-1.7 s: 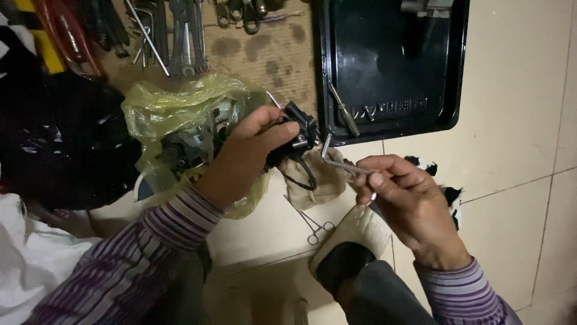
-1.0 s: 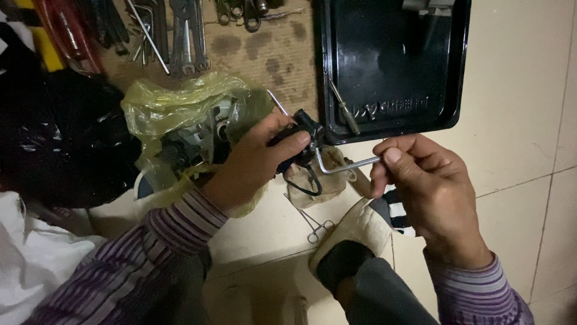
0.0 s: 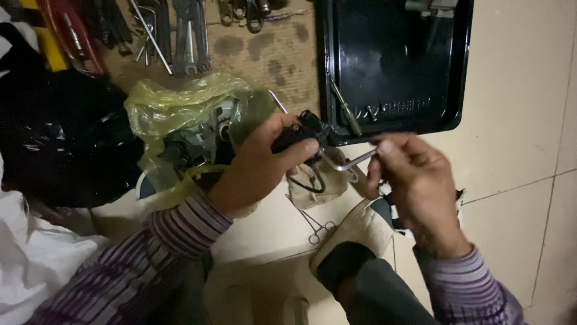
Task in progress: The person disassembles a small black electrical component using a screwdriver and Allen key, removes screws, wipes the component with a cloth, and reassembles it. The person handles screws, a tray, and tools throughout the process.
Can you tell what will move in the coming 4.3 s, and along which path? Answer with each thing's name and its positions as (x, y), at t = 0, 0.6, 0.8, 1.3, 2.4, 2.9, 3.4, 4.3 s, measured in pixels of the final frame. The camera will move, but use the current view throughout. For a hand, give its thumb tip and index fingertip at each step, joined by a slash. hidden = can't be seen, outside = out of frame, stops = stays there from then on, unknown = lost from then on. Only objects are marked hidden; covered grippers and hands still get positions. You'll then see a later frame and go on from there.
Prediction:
small black electrical component with looped cable: (298, 138) (295, 131) (281, 119) (282, 119) (305, 147) (310, 156) (301, 150) (295, 137)
shiny silver Allen key: (355, 162) (330, 171) (354, 169) (327, 183) hidden hidden hidden hidden
left hand: (312, 144)/(309, 131) (314, 138)/(296, 121) (296, 123)/(281, 114) (275, 99)/(279, 106) (340, 153)/(311, 148) (330, 154)/(308, 148) (313, 146)/(295, 145) (315, 128)/(303, 138)
right hand: (382, 148)/(371, 144) (311, 184)/(309, 185) (328, 182)/(325, 182) (340, 167)/(342, 156) (317, 161)/(323, 147) (321, 163)/(326, 148) (381, 131)/(385, 122) (358, 124)/(364, 119)

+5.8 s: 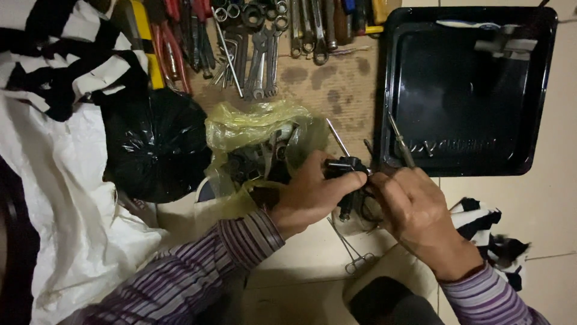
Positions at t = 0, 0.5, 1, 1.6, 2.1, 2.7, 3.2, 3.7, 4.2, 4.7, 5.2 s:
small black electrical component with looped cable: (347, 176) (349, 183) (348, 181) (339, 180) (342, 183) (322, 179) (301, 179) (300, 198) (291, 199) (296, 202) (300, 202)
left hand: (366, 173)/(346, 182) (369, 179)/(348, 184) (362, 181)/(352, 180) (361, 181)/(352, 187) (360, 183)/(353, 188) (333, 176)/(316, 161) (312, 191)/(283, 159) (300, 203)/(286, 174) (288, 207)/(283, 176) (291, 213)/(292, 185) (297, 207)/(289, 177)
right hand: (376, 182)/(371, 179) (365, 195)/(371, 185) (384, 194)/(370, 180) (380, 199)/(372, 182) (381, 197)/(372, 188) (338, 141)/(335, 111) (234, 66)/(234, 59) (226, 60)/(229, 45) (218, 81)/(227, 64) (235, 47)/(228, 29) (222, 45)/(219, 37)

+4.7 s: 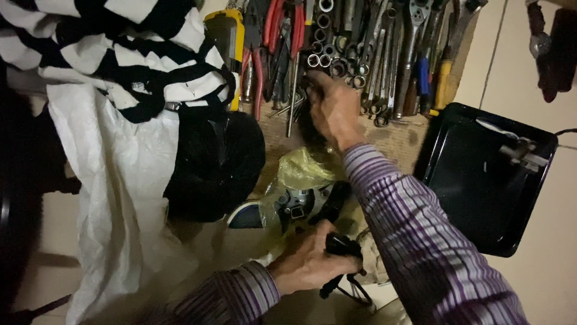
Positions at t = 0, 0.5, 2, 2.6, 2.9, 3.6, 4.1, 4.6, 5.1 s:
small black electrical component with looped cable: (343, 252) (343, 252) (342, 248) (342, 249) (348, 247) (375, 221) (391, 227) (399, 227) (405, 230)
dark steel Allen key: hidden hidden hidden hidden hidden (434, 256) (439, 261) (443, 270) (448, 271)
left hand: (346, 267)/(331, 231) (350, 261)/(324, 220) (351, 256)/(323, 220) (339, 260)/(323, 223) (364, 249)/(347, 234) (382, 217)/(373, 206) (412, 235)/(385, 210) (419, 249)/(390, 213) (426, 256)/(394, 217)
right hand: (312, 90)/(309, 72) (303, 86)/(304, 78) (331, 84)/(323, 73) (314, 91)/(312, 82) (341, 96)/(347, 92) (459, 287)/(468, 278) (458, 287)/(468, 282) (464, 299)/(471, 277) (470, 299)/(467, 281)

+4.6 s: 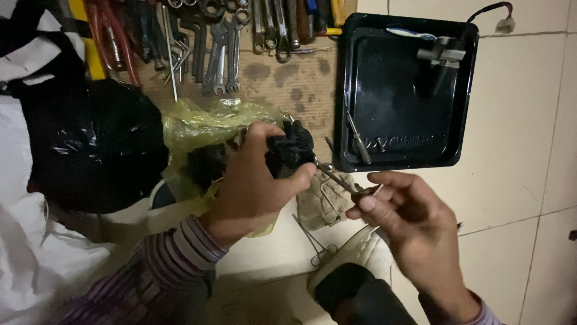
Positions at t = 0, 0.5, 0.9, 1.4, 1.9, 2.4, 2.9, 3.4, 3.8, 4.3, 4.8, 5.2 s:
small black electrical component with looped cable: (289, 151) (294, 153) (298, 153) (297, 156) (301, 170) (297, 164) stops
dark steel Allen key: (341, 182) (347, 182) (347, 182) (348, 190) (346, 202) (344, 184) (346, 184) (347, 188) (345, 182) (346, 187) (351, 189) (343, 184)
left hand: (311, 168)/(280, 140) (318, 172)/(283, 142) (321, 171)/(287, 144) (321, 176)/(287, 134) (308, 154)/(309, 163) (311, 160)/(306, 139) (314, 167)/(301, 138) (313, 164)/(305, 141) (312, 158)/(307, 138) (315, 161)/(310, 141) (315, 160)/(309, 145) (315, 154)/(307, 143)
right hand: (364, 204)/(369, 181) (369, 202)/(367, 187) (359, 222)/(357, 191) (386, 196)/(381, 186) (379, 212)/(376, 205) (369, 210)/(367, 195) (368, 217)/(363, 199) (377, 199)/(378, 181) (368, 200)/(364, 180) (370, 205)/(362, 197) (372, 198)/(378, 178) (365, 200)/(358, 204)

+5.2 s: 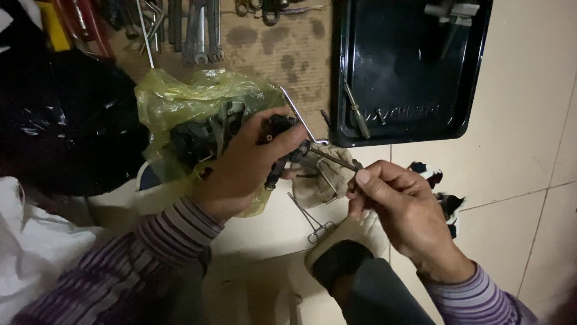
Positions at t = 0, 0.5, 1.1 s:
left hand: (303, 127)/(297, 115) (297, 125)/(301, 129) (303, 129)/(295, 146)
right hand: (361, 178)/(353, 182) (358, 188)/(353, 169) (363, 172)/(374, 135)

